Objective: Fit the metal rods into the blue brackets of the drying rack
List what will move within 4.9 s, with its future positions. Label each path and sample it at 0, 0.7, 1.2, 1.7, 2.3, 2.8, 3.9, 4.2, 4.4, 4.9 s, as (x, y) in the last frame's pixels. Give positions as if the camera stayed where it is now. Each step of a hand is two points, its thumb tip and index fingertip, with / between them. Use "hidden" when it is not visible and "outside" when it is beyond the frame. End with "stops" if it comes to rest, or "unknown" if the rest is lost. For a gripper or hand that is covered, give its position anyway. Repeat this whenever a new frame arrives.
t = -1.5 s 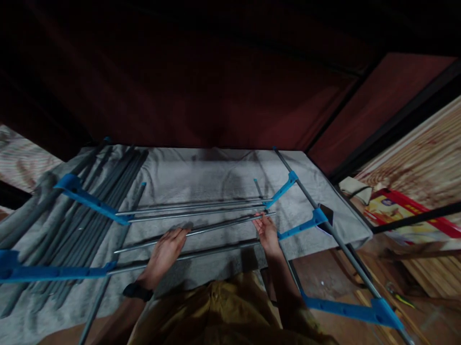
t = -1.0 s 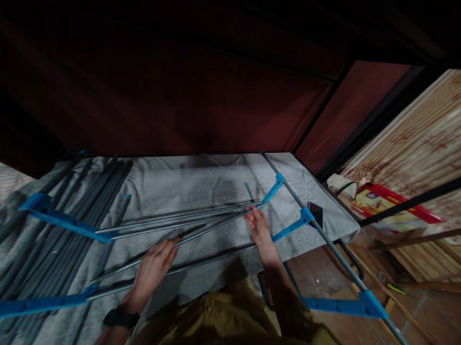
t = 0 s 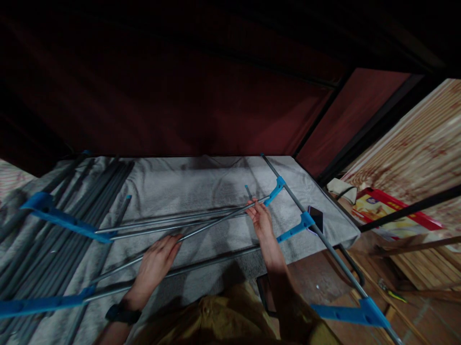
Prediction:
silver metal rod: (189, 235) (190, 234) (197, 231) (204, 234) (211, 231) (213, 231) (191, 233) (186, 231) (174, 229) (163, 229)
left hand: (179, 245)/(183, 238) (181, 243)/(184, 236) (178, 245)/(185, 238) (181, 248)/(190, 238) (151, 249)/(157, 242) (134, 248)/(130, 244) (133, 232)/(133, 230) (146, 230)/(143, 226) (136, 227)/(133, 223) (162, 227)/(157, 223)
right hand: (255, 203)/(257, 204) (257, 202)/(257, 202) (255, 208)/(256, 207) (229, 228)/(231, 224) (233, 226)/(233, 225) (233, 228)/(234, 226) (249, 228)/(255, 229) (248, 228)/(256, 227) (248, 228)/(257, 225) (247, 230)/(253, 224)

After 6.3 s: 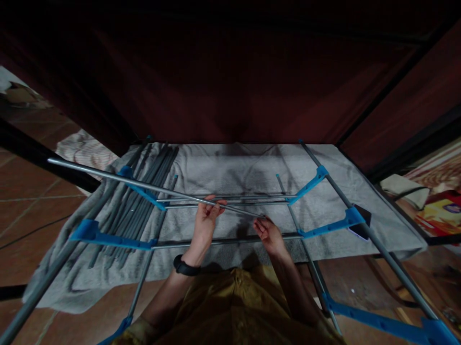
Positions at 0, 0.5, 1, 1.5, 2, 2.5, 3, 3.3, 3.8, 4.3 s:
silver metal rod: (173, 193) (156, 181) (135, 161) (138, 140) (184, 111) (276, 118) (269, 197) (255, 202) (241, 209) (242, 213)
left hand: (222, 204)/(214, 198) (224, 206)/(218, 200) (228, 210)/(223, 203) (227, 209)/(222, 200) (223, 211)/(223, 198) (219, 213)/(225, 204) (199, 224)/(214, 207) (197, 222)/(210, 208) (177, 222)/(180, 217) (173, 218)/(168, 214)
right hand: (261, 222)/(266, 218) (253, 224)/(257, 222) (244, 226)/(247, 224) (243, 228)/(243, 226) (246, 224)/(246, 222) (263, 206)/(262, 200) (274, 199)/(276, 188) (278, 198)/(277, 192) (274, 204)/(277, 204) (275, 210)/(276, 211)

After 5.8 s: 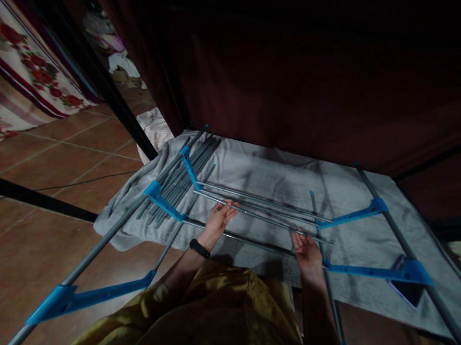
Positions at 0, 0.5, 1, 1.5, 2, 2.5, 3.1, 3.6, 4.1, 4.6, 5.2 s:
silver metal rod: (261, 218) (247, 208) (248, 205) (247, 196) (236, 181) (216, 157) (262, 107) (346, 136) (281, 210) (258, 215) (266, 221)
left hand: (232, 202)/(231, 202) (225, 194)/(223, 194) (236, 195)/(232, 194) (254, 196)/(247, 191) (261, 199)/(257, 190) (266, 208)/(260, 199) (247, 205)/(251, 194) (236, 205)/(245, 198) (216, 213)/(231, 202) (214, 210)/(223, 207) (210, 209)/(217, 210)
right hand: (305, 234)/(305, 233) (310, 237)/(319, 239) (309, 238)/(319, 237) (306, 236)/(314, 238) (292, 233)/(297, 234) (274, 231)/(277, 228) (283, 225)/(282, 221) (311, 219)/(312, 211) (316, 219)/(319, 212) (305, 225)/(304, 225) (311, 233)/(311, 233)

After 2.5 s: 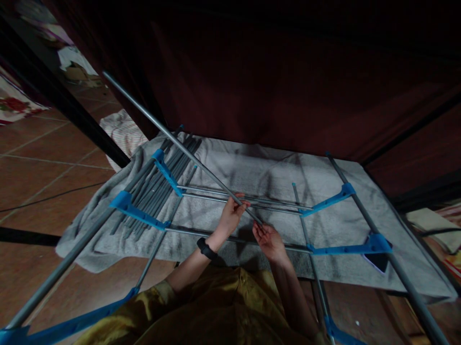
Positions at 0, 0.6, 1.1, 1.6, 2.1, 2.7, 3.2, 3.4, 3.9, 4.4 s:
silver metal rod: (194, 159) (236, 105) (315, 129) (264, 205) (244, 214) (252, 218) stops
left hand: (249, 205)/(244, 198) (231, 205)/(234, 193) (220, 206)/(229, 198) (200, 217)/(216, 203) (198, 214)/(208, 210) (195, 214)/(202, 214) (197, 214)/(203, 212) (197, 213)/(202, 213) (196, 213)/(202, 212) (191, 213)/(195, 207)
right hand: (260, 227)/(263, 223) (267, 220)/(267, 216) (291, 211)/(292, 203) (296, 211)/(298, 204) (288, 217)/(288, 217) (295, 224)/(295, 224) stops

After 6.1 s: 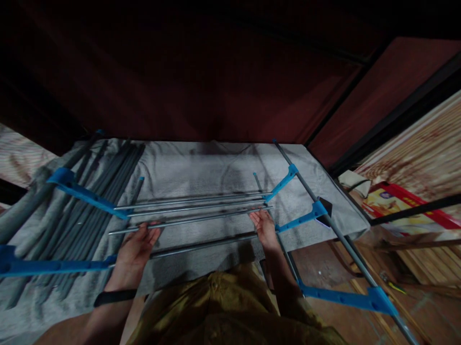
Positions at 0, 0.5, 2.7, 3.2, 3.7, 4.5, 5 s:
silver metal rod: (196, 219) (190, 222) (194, 223) (194, 222) (188, 222) (200, 222) (211, 219)
left hand: (148, 228)/(146, 227) (178, 227)/(175, 224) (179, 225)/(176, 227) (179, 225)/(175, 226) (176, 226)/(172, 226) (176, 224)/(171, 228) (143, 223)/(140, 223)

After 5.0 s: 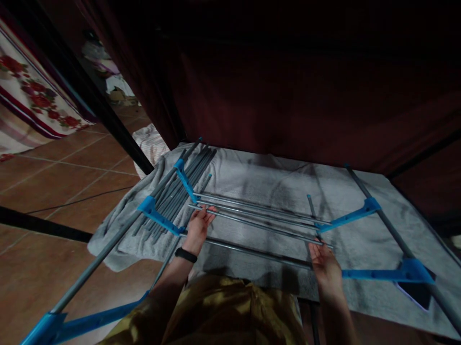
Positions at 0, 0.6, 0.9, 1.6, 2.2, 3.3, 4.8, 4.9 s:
silver metal rod: (258, 225) (256, 224) (256, 225) (252, 217) (234, 202) (208, 176) (209, 140) (214, 137)
left hand: (207, 208)/(205, 208) (203, 207)/(200, 207) (210, 206)/(208, 210) (236, 206)/(234, 208) (257, 210)/(252, 209) (264, 219)/(257, 211) stops
right hand: (320, 246)/(325, 249) (321, 245)/(324, 246) (322, 246)/(324, 246) (318, 245)/(322, 245) (300, 240)/(303, 238) (273, 235)/(276, 235) (265, 239)/(266, 238) (266, 238)/(267, 237)

